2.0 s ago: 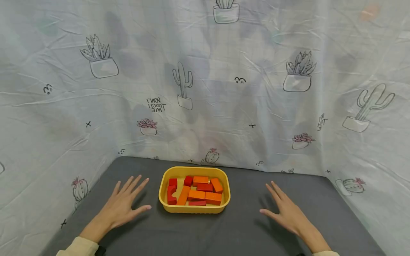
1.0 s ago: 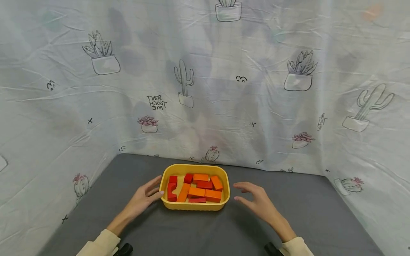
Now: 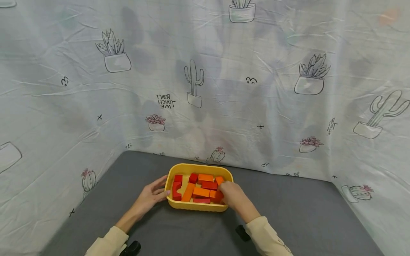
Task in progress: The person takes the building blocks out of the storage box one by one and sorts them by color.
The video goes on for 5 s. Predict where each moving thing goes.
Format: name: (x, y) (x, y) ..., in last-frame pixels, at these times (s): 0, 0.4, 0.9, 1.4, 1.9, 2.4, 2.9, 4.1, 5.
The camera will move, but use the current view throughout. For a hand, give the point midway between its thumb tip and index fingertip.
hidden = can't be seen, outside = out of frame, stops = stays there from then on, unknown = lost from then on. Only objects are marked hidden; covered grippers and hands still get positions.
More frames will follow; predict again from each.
orange rectangular block: (215, 195) (216, 195) (219, 192) (227, 182) (239, 178) (247, 182) stops
right hand: (219, 200) (216, 197) (218, 192) (230, 179) (244, 176) (250, 180) (249, 181) (238, 172) (216, 186)

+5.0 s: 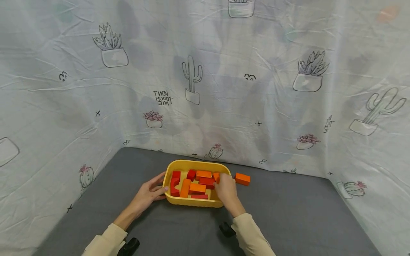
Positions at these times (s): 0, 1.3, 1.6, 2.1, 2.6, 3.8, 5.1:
orange arch block: (217, 177) (220, 175) (221, 172) (233, 174) (264, 179) (260, 183) (260, 183)
right hand: (213, 183) (217, 176) (222, 172) (239, 173) (270, 180) (268, 184) (226, 180)

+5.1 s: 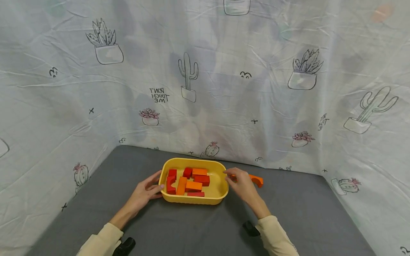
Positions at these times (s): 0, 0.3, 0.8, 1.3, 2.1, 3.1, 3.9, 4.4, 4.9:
orange arch block: (194, 186) (194, 186) (193, 186) (194, 186) (198, 183) (208, 174) (256, 172) (271, 177) (272, 182)
right hand: (222, 177) (207, 184) (194, 188) (194, 189) (197, 183) (212, 173) (262, 171) (278, 176) (279, 183)

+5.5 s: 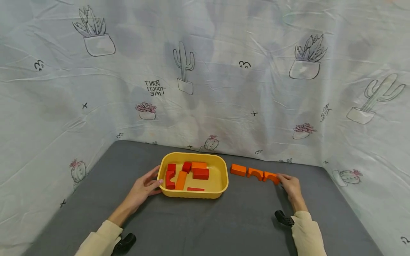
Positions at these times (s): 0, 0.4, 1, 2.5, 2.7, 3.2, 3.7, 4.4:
orange rectangular block: (199, 166) (199, 166) (199, 166) (198, 166) (199, 165) (205, 164) (216, 163) (254, 166)
right hand: (278, 176) (278, 170) (239, 157) (199, 169) (199, 166) (206, 163) (218, 159) (259, 162)

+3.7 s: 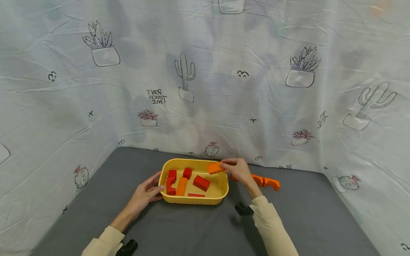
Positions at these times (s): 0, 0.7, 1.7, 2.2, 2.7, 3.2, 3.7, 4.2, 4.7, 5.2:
orange rectangular block: (216, 168) (253, 171) (290, 184) (288, 186) stops
right hand: (218, 164) (258, 167) (298, 185) (297, 186) (297, 185) (287, 170) (232, 170) (187, 183) (179, 187) (184, 185)

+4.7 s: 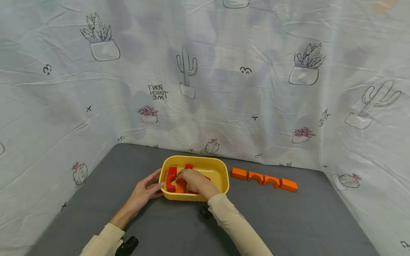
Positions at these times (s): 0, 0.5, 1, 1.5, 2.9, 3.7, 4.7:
long flat orange block: (181, 186) (183, 184) (183, 186) (189, 182) (236, 170) (282, 178) (310, 193)
right hand: (179, 184) (184, 182) (183, 184) (192, 179) (244, 168) (292, 179) (323, 196)

